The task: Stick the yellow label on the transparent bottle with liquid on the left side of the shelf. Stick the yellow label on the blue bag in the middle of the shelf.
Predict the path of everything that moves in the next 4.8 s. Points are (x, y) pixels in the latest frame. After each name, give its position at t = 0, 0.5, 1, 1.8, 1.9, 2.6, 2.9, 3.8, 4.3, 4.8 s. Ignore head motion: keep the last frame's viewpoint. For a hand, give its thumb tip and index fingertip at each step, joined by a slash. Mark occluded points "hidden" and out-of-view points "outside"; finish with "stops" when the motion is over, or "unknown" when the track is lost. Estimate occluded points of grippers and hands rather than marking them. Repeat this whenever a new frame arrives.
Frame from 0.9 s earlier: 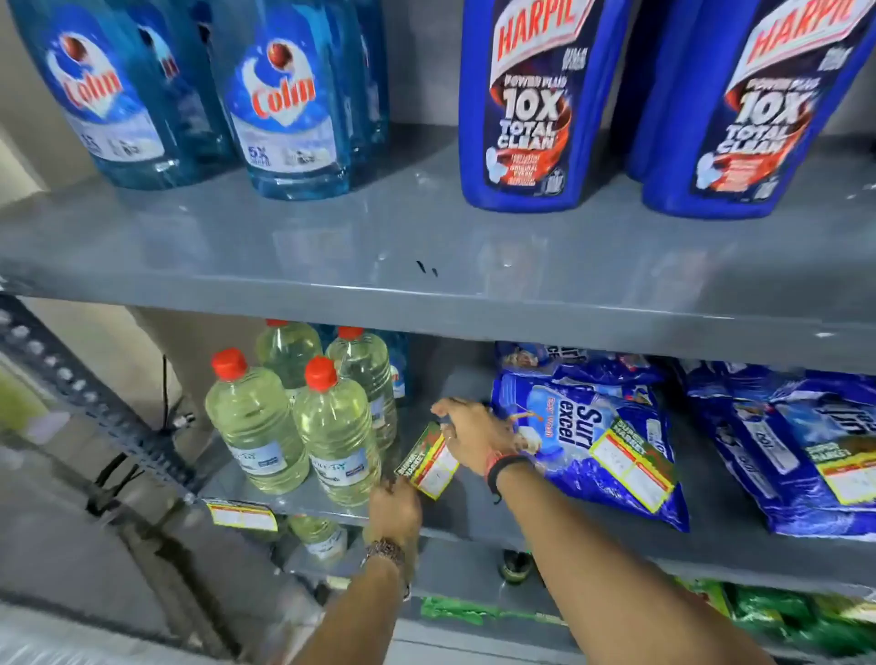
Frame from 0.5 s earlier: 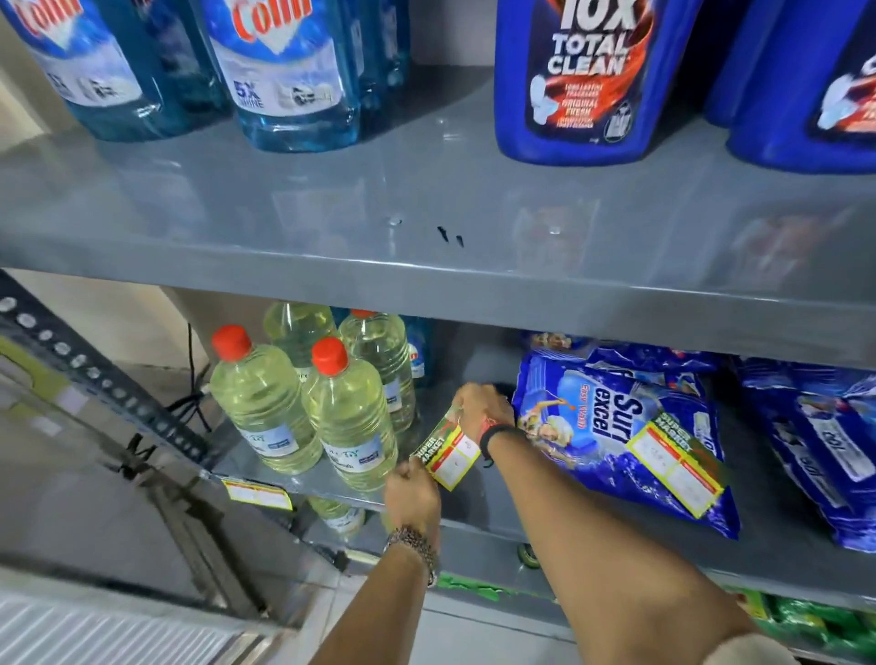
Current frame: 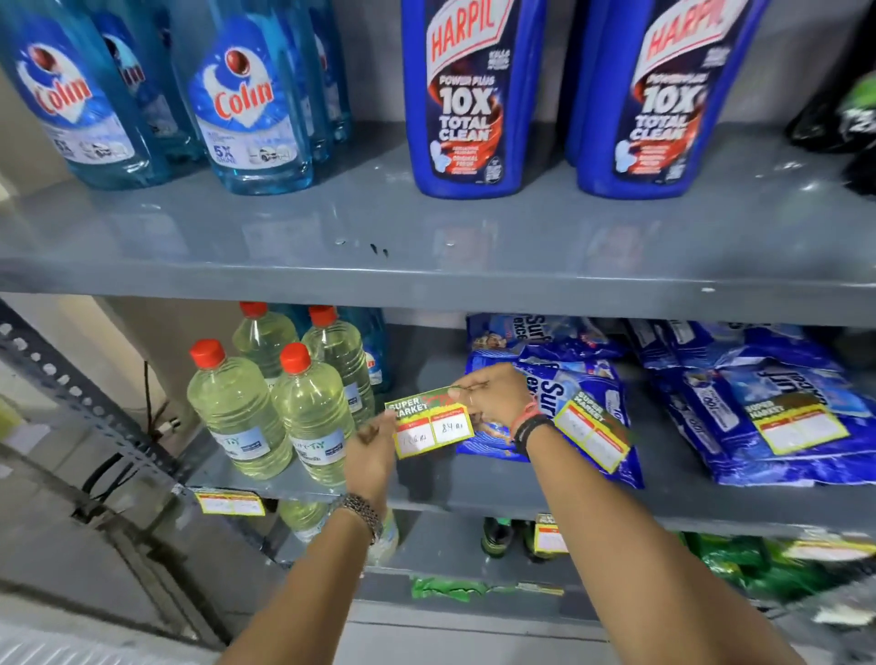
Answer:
yellow supermarket price label: (430, 422) (467, 404) (256, 380) (178, 303) (178, 300) (194, 298) (190, 298) hidden hidden (128, 305)
yellow supermarket price label: (593, 431) (593, 431) (593, 431) (593, 431) (593, 431) (593, 431) (593, 431) (593, 431) (594, 430) (583, 407)
left hand: (394, 411)/(402, 421) (428, 387)/(438, 389) (140, 349)/(153, 340) (0, 251)/(2, 259) outside/(10, 258) (35, 251)/(66, 238) (22, 263)/(55, 238) (542, 444)/(545, 431) (538, 428)/(539, 419) (539, 383)/(531, 371)
right hand: (452, 395)/(456, 389) (505, 393)/(508, 385) (265, 376)/(266, 362) (120, 278)/(141, 274) (106, 275)/(150, 263) (164, 273)/(166, 226) (188, 282)/(160, 233) (638, 457)/(639, 444) (629, 436)/(630, 441) (623, 391)/(630, 387)

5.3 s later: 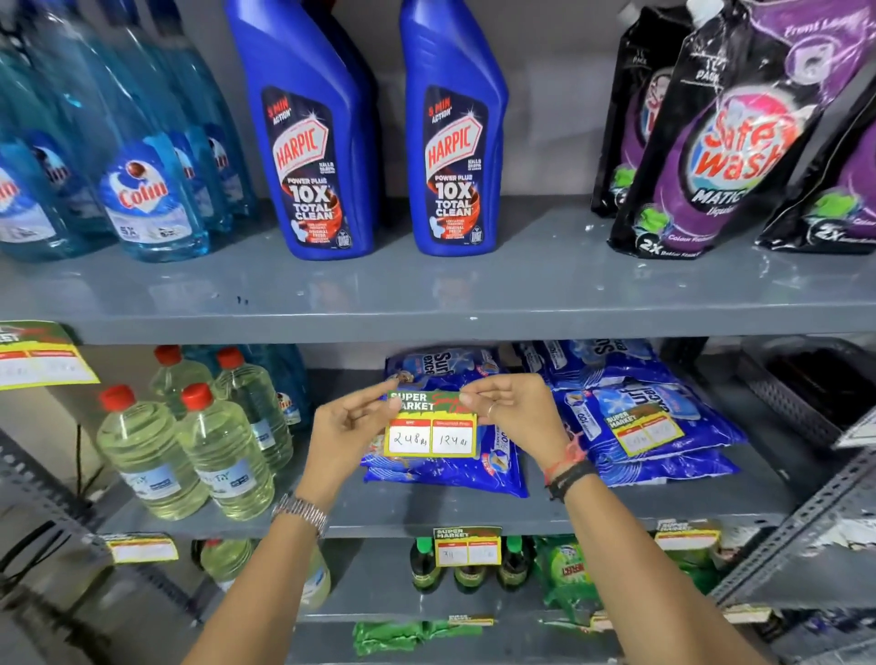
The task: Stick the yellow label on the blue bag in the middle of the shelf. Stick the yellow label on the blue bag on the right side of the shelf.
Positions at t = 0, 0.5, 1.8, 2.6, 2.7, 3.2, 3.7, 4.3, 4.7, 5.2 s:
yellow supermarket price label: (431, 425) (398, 359) (406, 344) (375, 356) stops
yellow supermarket price label: (645, 428) (645, 428) (645, 428) (645, 428) (645, 428) (645, 428) (648, 426) (662, 413) (801, 374) (854, 339)
left hand: (397, 406)/(397, 382) (355, 328)/(350, 318) (370, 307)/(374, 300) (584, 411)/(586, 387) (623, 410)/(621, 389) (607, 412)/(598, 429) (620, 411)/(615, 418) (629, 395)/(619, 390) (777, 348)/(767, 337) (816, 311)/(818, 303)
right hand: (461, 401)/(462, 395) (434, 321)/(432, 318) (437, 308)/(422, 291) (648, 418)/(609, 388) (693, 430)/(658, 400) (672, 405)/(667, 403) (665, 401)/(664, 404) (687, 389)/(687, 392) (824, 344)/(828, 348) outside

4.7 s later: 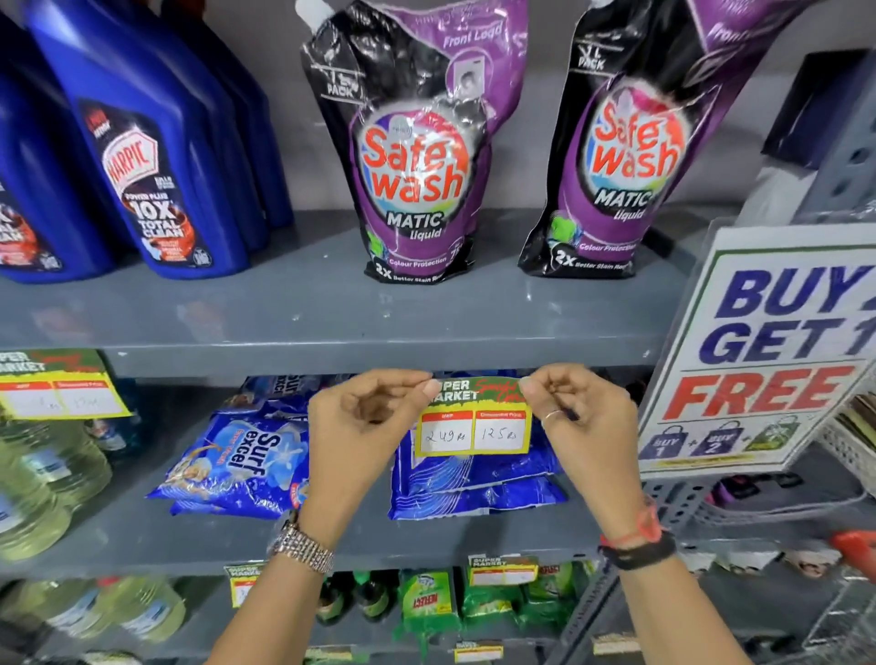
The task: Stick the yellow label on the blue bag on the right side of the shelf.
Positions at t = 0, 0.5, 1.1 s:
yellow supermarket price label: (474, 417) (513, 381) (507, 378)
left hand: (434, 389)/(430, 376) (475, 348)/(470, 341) (484, 337)/(482, 321)
right hand: (524, 380)/(526, 385) (562, 339)/(569, 349) (512, 341)/(538, 312)

